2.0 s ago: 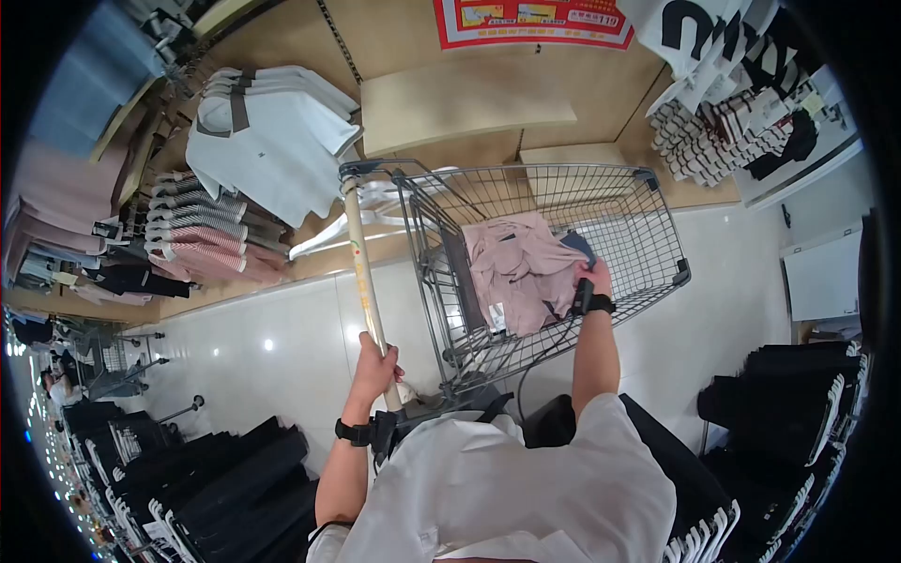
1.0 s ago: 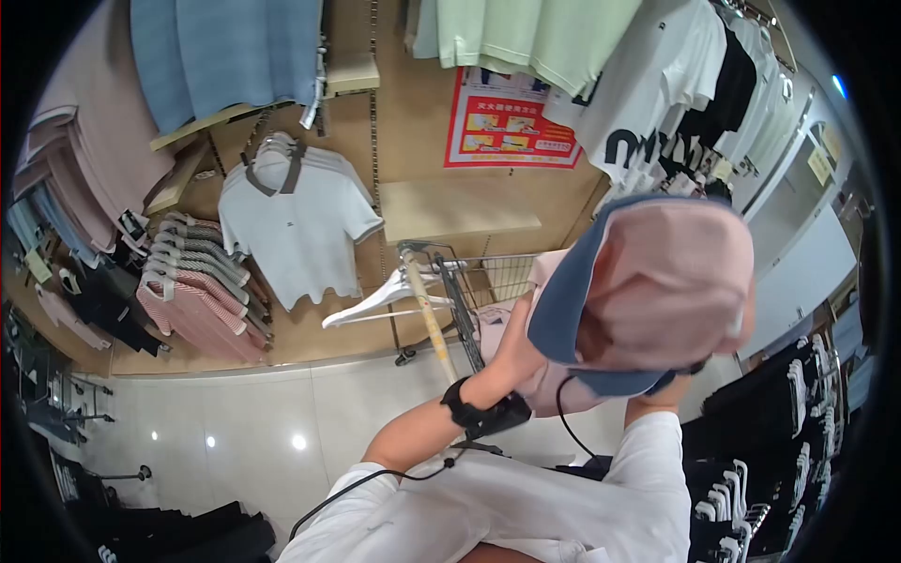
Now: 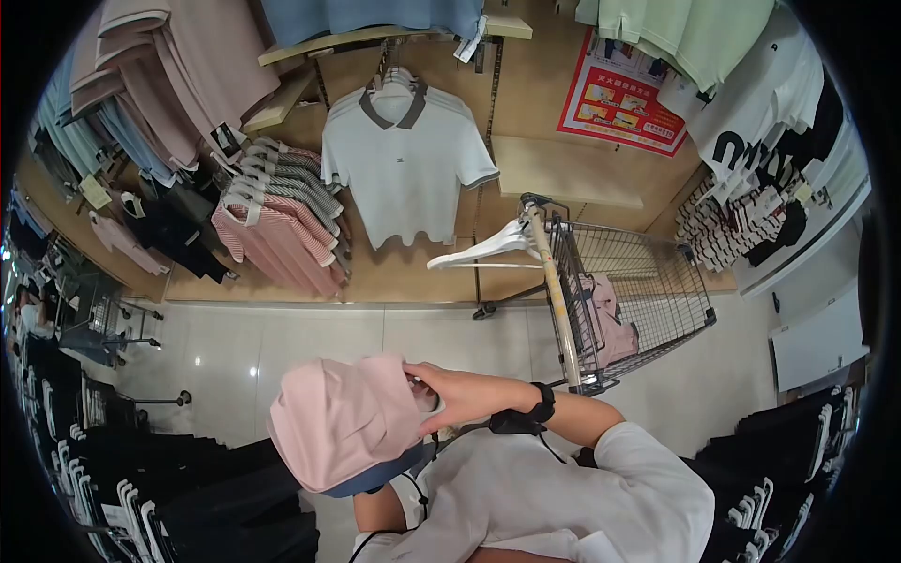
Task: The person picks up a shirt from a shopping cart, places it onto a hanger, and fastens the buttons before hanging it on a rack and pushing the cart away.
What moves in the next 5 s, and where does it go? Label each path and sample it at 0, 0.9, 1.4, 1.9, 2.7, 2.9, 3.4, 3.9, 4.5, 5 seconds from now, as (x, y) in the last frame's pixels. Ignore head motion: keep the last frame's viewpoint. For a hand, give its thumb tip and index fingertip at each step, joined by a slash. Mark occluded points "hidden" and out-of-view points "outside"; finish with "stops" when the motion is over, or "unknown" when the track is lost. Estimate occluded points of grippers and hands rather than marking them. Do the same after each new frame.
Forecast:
pink polo shirt with navy collar: (352, 422) (389, 360) (388, 262) (360, 243) (295, 240) (303, 238) (321, 211) (331, 196) (351, 225) (385, 221)
white clothes hanger: hidden hidden hidden (477, 242) (509, 284) (495, 315) (392, 248) (419, 219) (421, 229) (387, 183)
left hand: (462, 408)/(450, 384) (379, 362)/(347, 330) (365, 276)/(365, 267) (317, 240)/(326, 223) (280, 228)/(283, 232) (285, 234)/(288, 231) (302, 215)/(306, 201) (374, 204)/(372, 176) (393, 228)/(391, 201) (348, 203)/(340, 194)
right hand: (425, 435)/(400, 374) (392, 314)/(403, 327) (412, 260)/(419, 274) (467, 242)/(465, 254) (506, 283)/(503, 297) (490, 322)/(501, 337) (414, 261)/(429, 265) (421, 226)/(424, 207) (431, 233)/(434, 224) (487, 200)/(496, 192)

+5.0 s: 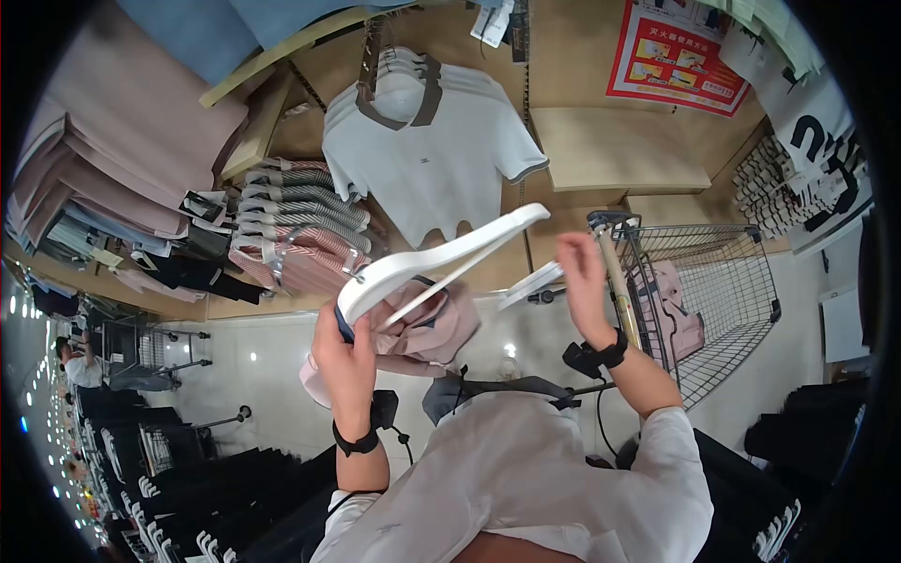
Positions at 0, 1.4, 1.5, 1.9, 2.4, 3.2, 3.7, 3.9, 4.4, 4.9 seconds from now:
pink polo shirt with navy collar: (415, 328) (484, 328) (482, 326) (479, 320) (503, 305) (417, 311) (392, 209) (393, 202) (394, 188) (402, 194)
white clothes hanger: (408, 267) (448, 313) (446, 316) (438, 313) (434, 304) (402, 252) (377, 140) (381, 144) (404, 148) (410, 150)
left hand: (360, 313)/(346, 299) (400, 349)/(386, 338) (396, 347)/(385, 337) (388, 341)/(381, 327) (394, 330)/(388, 308) (370, 278)/(354, 256) (336, 189)/(330, 160) (357, 186)/(343, 155) (362, 208)/(353, 189) (391, 203)/(383, 196)
right hand: (551, 255)/(561, 236) (562, 270)/(559, 254) (558, 273)/(553, 259) (557, 279)/(552, 266) (549, 305)/(549, 259) (454, 272)/(456, 236) (415, 163)/(421, 140) (414, 167)/(418, 144) (461, 182)/(472, 137) (412, 208)/(432, 208)

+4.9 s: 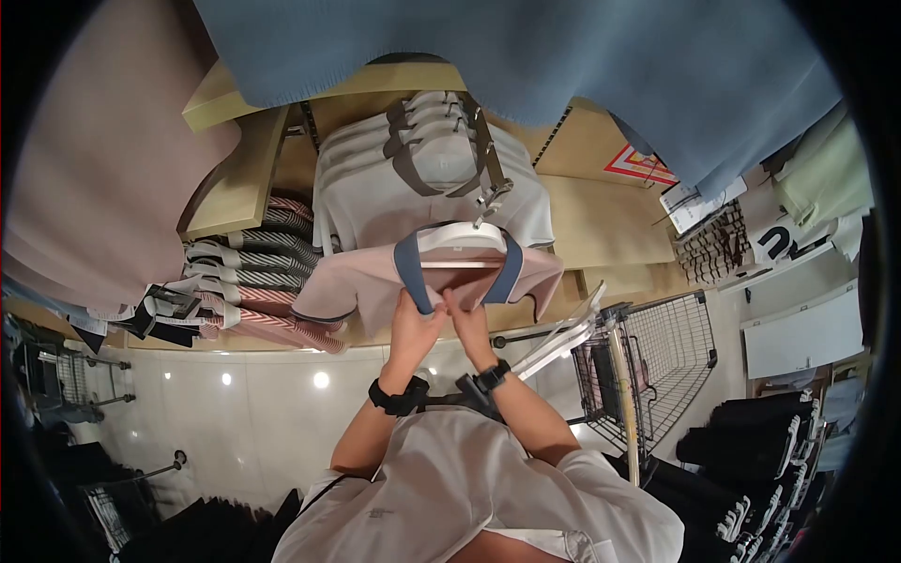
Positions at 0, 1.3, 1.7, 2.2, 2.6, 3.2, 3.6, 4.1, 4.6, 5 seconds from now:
pink polo shirt with navy collar: (436, 284) (452, 300) (448, 297) (450, 296) (455, 299) (451, 299) (454, 297) stops
left hand: (440, 306)/(425, 291) (439, 326)/(440, 316) (436, 327)/(439, 324) (441, 326)/(438, 327) (451, 326)/(447, 326) (440, 327)/(417, 307) (446, 307)/(439, 306) (453, 312)/(452, 307) stops
right hand: (443, 299)/(457, 295) (447, 325)/(450, 322) (449, 319)/(447, 325) (451, 322)/(451, 322) (457, 321)/(458, 320) (464, 325)/(462, 328) (458, 333)/(460, 335) (472, 317)/(478, 323) (470, 310)/(470, 310) (470, 310)/(470, 308)

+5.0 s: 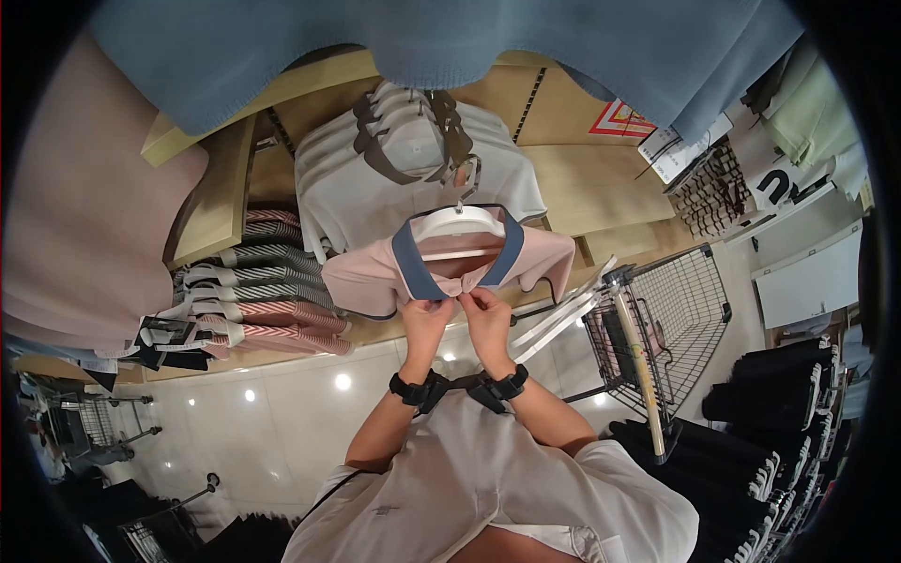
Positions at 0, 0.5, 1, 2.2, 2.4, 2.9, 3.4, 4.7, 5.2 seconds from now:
pink polo shirt with navy collar: (448, 276) (452, 275) (449, 273) (447, 266) (450, 266) (454, 266) (452, 262) (422, 221) (414, 216)
white clothes hanger: (458, 224) (458, 224) (458, 224) (458, 224) (458, 224) (458, 224) (458, 224) (443, 129) (426, 144)
left hand: (451, 294)/(450, 294) (457, 292)/(452, 293) (455, 295)/(452, 292) (459, 285)/(446, 281) (475, 279)/(465, 278) (477, 278)/(473, 272) (472, 278)/(470, 274) (400, 306)/(396, 296) (395, 318)/(392, 314)
right hand: (463, 293)/(464, 292) (469, 293)/(471, 291) (464, 293)/(467, 292) (490, 286)/(491, 288) (487, 281)/(491, 278) (485, 287)/(490, 278) (480, 293)/(482, 278) (479, 148)/(483, 131) (477, 174)/(495, 143)

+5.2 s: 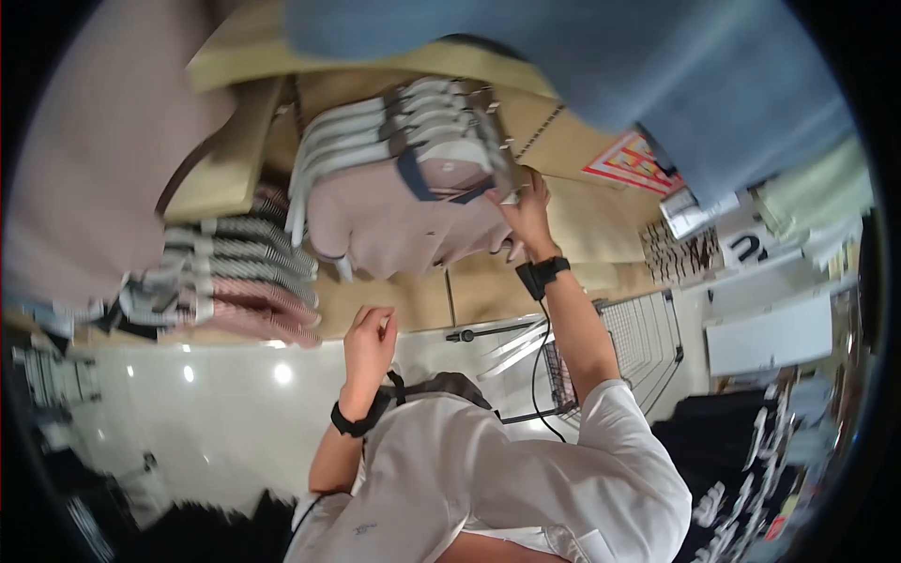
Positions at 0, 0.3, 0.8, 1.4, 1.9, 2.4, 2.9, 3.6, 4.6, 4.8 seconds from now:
metal shopping cart: (622, 352) (622, 352) (629, 362) (637, 364) (643, 369) (639, 369) (640, 367) (651, 371) (646, 356) (641, 356)
pink polo shirt with navy collar: (408, 218) (428, 223) stops
left hand: (393, 318)/(391, 314) (405, 334)/(404, 330) (467, 317)/(463, 317) (536, 438)/(529, 436) (558, 467)/(553, 463) (542, 461)/(537, 457) (587, 440)/(573, 431) (629, 384)/(611, 378) (599, 349)/(597, 354) (606, 350)/(604, 354)
right hand: (494, 192)/(517, 166) (602, 319)/(606, 316) (601, 414)/(615, 413) (607, 416)/(609, 419) (611, 415)/(615, 417) (602, 416)/(611, 412) (599, 421)/(603, 408) (611, 420)/(609, 406) (621, 413)/(616, 407) (650, 386)/(639, 393)

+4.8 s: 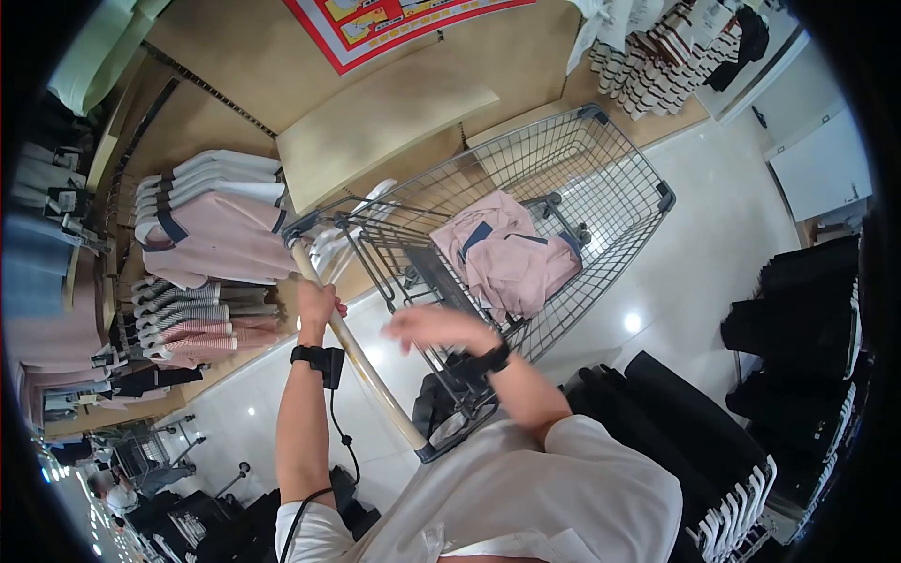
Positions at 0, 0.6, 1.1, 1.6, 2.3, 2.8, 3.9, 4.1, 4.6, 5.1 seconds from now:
metal shopping cart: (493, 253) (490, 254) (496, 250) (493, 255) (496, 245) (495, 244) (506, 234) stops
pink polo shirt with navy collar: (520, 270) (519, 263) (520, 259) (525, 261) (519, 261) (509, 268) (284, 414) (291, 473) (247, 493) (250, 472)
left hand: (331, 285)/(331, 292) (329, 282)/(322, 288) (326, 284)/(316, 288) (329, 282)/(319, 287) (327, 283)/(317, 287) (324, 283)/(326, 289) (447, 382)/(421, 338) (391, 389)/(368, 353) (226, 453)/(219, 440) (205, 487)/(205, 484)
right hand: (387, 329)/(397, 338) (475, 272)/(475, 277) (477, 278)/(481, 275) (476, 267)/(481, 258) (501, 239)/(499, 240) (532, 248)/(528, 253) (437, 487)/(404, 445) (408, 474)/(379, 430) (263, 491)/(269, 481) (251, 464)/(259, 463)

